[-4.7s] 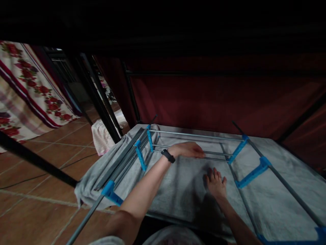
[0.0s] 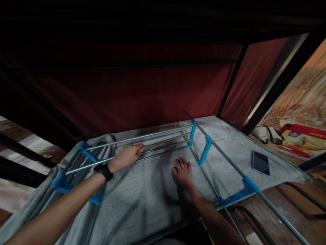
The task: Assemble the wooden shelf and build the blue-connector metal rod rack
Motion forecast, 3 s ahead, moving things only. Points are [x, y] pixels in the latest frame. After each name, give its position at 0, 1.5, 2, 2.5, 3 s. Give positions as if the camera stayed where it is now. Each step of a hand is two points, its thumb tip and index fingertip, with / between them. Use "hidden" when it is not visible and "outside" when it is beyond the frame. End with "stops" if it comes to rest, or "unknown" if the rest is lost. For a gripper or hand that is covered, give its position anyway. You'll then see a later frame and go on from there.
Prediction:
gray metal rod: [133, 151] [138, 152] [138, 150] [149, 146] [150, 145]
right hand: [175, 168]/[176, 161] [175, 168]/[176, 161] [175, 168]/[177, 161] [178, 169]/[177, 162] [163, 153]/[158, 146]

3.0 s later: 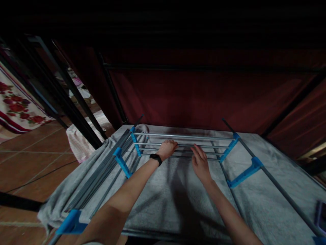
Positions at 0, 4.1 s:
metal rod rack with blue connectors: [183, 145] [174, 144]
left hand: [178, 147]/[176, 148] [140, 143]/[138, 141]
right hand: [195, 157]/[191, 148] [133, 144]/[138, 143]

